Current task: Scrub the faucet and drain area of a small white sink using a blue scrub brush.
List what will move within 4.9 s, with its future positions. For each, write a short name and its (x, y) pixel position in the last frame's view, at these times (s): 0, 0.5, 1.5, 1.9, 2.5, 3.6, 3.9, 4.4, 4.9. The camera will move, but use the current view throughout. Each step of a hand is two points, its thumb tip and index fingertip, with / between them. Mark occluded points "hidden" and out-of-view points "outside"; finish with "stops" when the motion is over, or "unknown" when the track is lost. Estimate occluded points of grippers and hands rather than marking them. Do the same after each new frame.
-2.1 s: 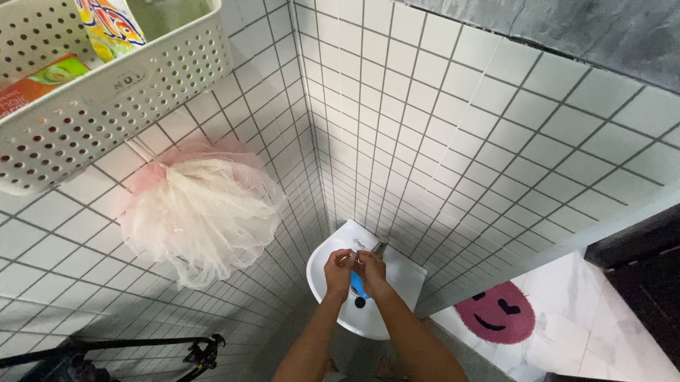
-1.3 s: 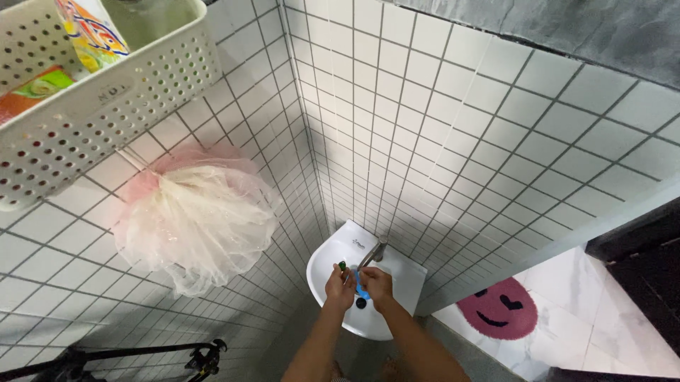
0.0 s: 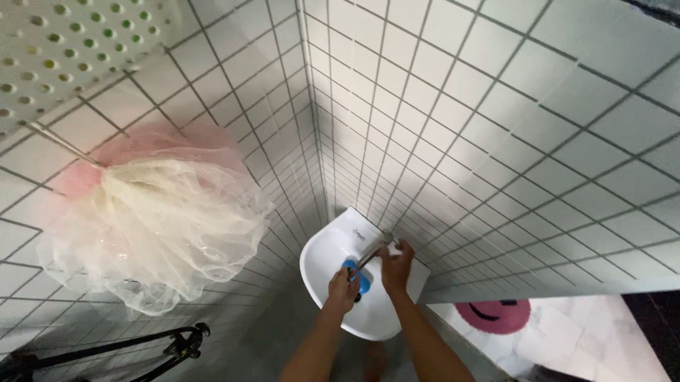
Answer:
blue scrub brush: (358, 277) (358, 277) (376, 279) (375, 271) (382, 274) (371, 276) stops
right hand: (388, 246)/(399, 243) (394, 251)/(402, 242) (374, 282)/(382, 266) (373, 281)/(376, 263) (382, 286)/(387, 269) (374, 284)/(374, 264) (375, 284)/(376, 265) (378, 284)/(380, 266) (373, 287)/(380, 270)

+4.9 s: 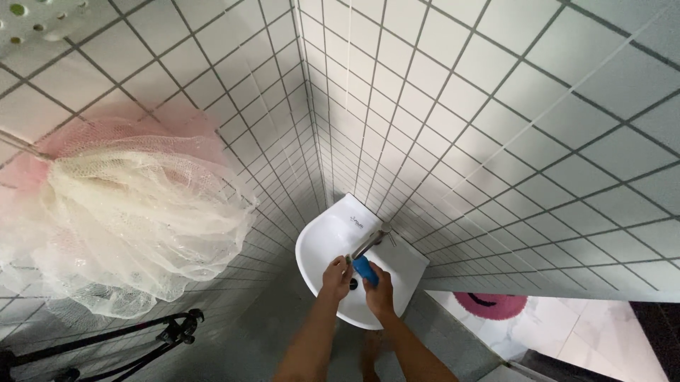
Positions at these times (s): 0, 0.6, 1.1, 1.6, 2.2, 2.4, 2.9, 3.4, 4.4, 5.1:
blue scrub brush: (365, 271) (358, 268) (357, 261) (360, 262) (370, 262) (369, 265) (363, 280) (368, 285) stops
small green and metal faucet aerator: (347, 262) hidden hidden hidden (346, 262) (344, 259) hidden hidden (347, 266) (333, 271)
left hand: (344, 257)/(345, 255) (344, 259)/(343, 255) (342, 259)/(343, 252) (342, 255)/(344, 252) (340, 261)/(344, 255) (338, 257)/(341, 250) (349, 259)/(351, 254) (347, 257)/(350, 261) (345, 267)/(348, 258) (325, 272)/(333, 265)
right hand: (364, 279)/(371, 262) (360, 274)/(366, 258) (358, 269)/(363, 256) (358, 271)/(366, 254) (367, 270)/(377, 255) (368, 271)/(375, 258) (377, 278)/(377, 273) (386, 263)/(383, 256) (372, 258)/(372, 257) (344, 273)/(347, 268)

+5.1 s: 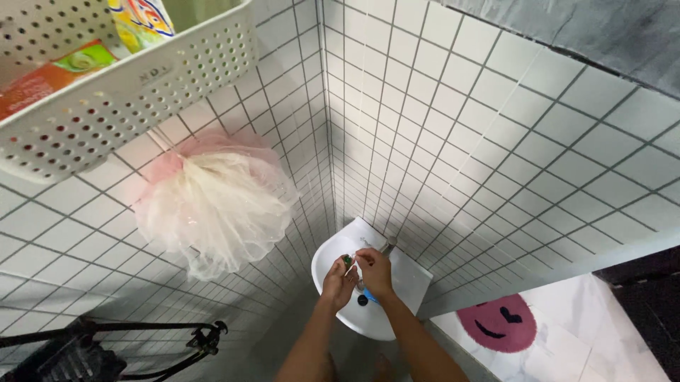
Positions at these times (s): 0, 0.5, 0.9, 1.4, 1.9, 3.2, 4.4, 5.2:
small green and metal faucet aerator: (346, 260) (350, 253) (355, 256) (362, 258) (364, 255) (370, 258) (376, 282) (370, 263)
white cotton swab: (351, 266) (352, 264) (358, 269) hidden hidden hidden (354, 286) (347, 279)
left hand: (340, 260)/(347, 255) (342, 252)/(353, 248) (348, 254)/(358, 252) (356, 257)/(364, 259) (359, 253)/(369, 251) (368, 262)/(374, 259) (358, 278)/(357, 274) (350, 278)/(351, 276)
right hand: (357, 255)/(359, 252) (357, 256)/(356, 253) (362, 260)/(362, 258) (367, 260)/(370, 259) (370, 258)/(367, 255) (373, 260)/(370, 259) (379, 280)/(376, 276) (375, 264)/(372, 257)

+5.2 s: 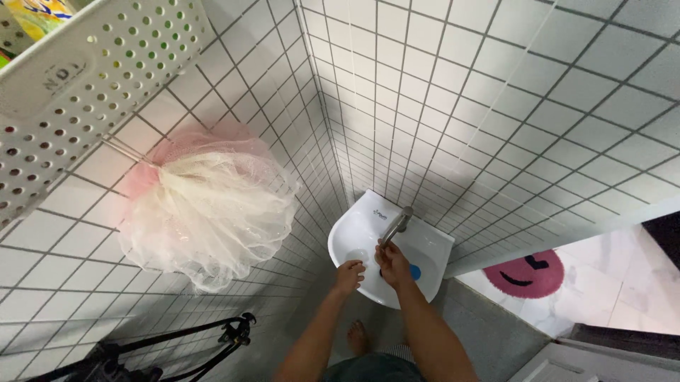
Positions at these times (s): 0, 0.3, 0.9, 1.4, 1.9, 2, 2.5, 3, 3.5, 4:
white cotton swab: (360, 265) (363, 266) (368, 266) hidden hidden hidden (377, 255) (377, 259) (376, 259) (366, 268)
left hand: (363, 265)/(364, 262) (365, 267)/(366, 264) (370, 265)/(371, 264) (369, 267)/(370, 265) (375, 259)/(375, 257) (376, 262)/(377, 254) (381, 252)/(383, 243) (382, 259)/(387, 247) (382, 258)/(381, 248) (372, 270)/(368, 259)

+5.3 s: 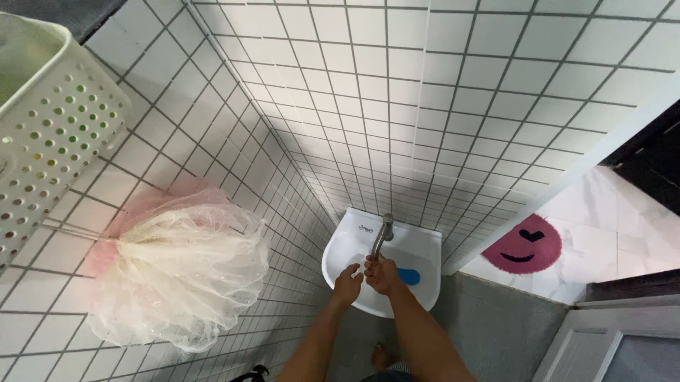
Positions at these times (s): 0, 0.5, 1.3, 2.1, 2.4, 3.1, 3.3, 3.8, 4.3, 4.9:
white cotton swab: (357, 273) (364, 262) (376, 246) hidden hidden hidden hidden hidden hidden hidden
left hand: (361, 273)/(358, 264) (359, 255)/(370, 254) (362, 248)/(370, 243) (358, 244)/(368, 263) (362, 249)/(373, 250) (356, 246)/(369, 262) (361, 249)/(370, 255) (358, 248)/(372, 253) (365, 251)/(368, 246) (359, 248)/(376, 252)
right hand: (378, 250)/(368, 257) (377, 251)/(372, 250) (372, 238)/(370, 241) (366, 238)/(370, 242) stops

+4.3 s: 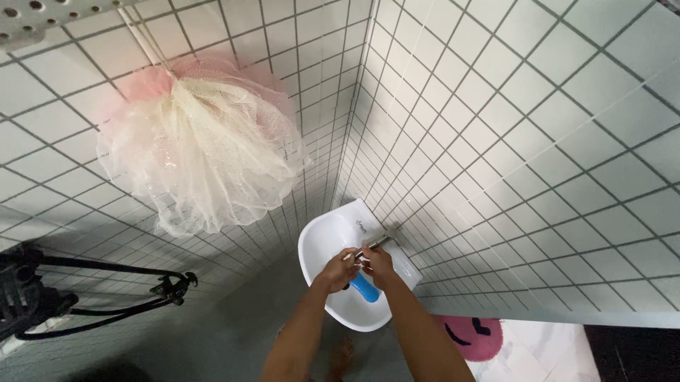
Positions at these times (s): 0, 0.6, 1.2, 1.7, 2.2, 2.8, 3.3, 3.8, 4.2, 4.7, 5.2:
small green and metal faucet aerator: (354, 257) (354, 257) (354, 258) (354, 258) (355, 258) (352, 257) (338, 256) (356, 268) (363, 278) (363, 271) (365, 268)
white cotton swab: hidden hidden hidden hidden hidden hidden (372, 254) (375, 258) (377, 261) (380, 265) (373, 276)
left hand: (353, 254)/(359, 251) (349, 248)/(362, 261) (352, 246)/(362, 256) (350, 247)/(360, 253) (347, 243)/(357, 262) (346, 250)/(353, 259) (328, 249)/(343, 252) (346, 257)/(361, 271) (359, 267)/(373, 279) (356, 270)/(364, 263) (360, 266)/(364, 261)
right hand: (364, 245)/(363, 249) (363, 245)/(361, 250) (364, 245)/(364, 248) (365, 246)/(364, 248) (364, 246)/(363, 250) (364, 245)/(363, 250) (364, 259)/(366, 263) (358, 273)/(358, 263) (366, 282)/(365, 273) (381, 269)/(377, 264) (380, 280)/(373, 270)

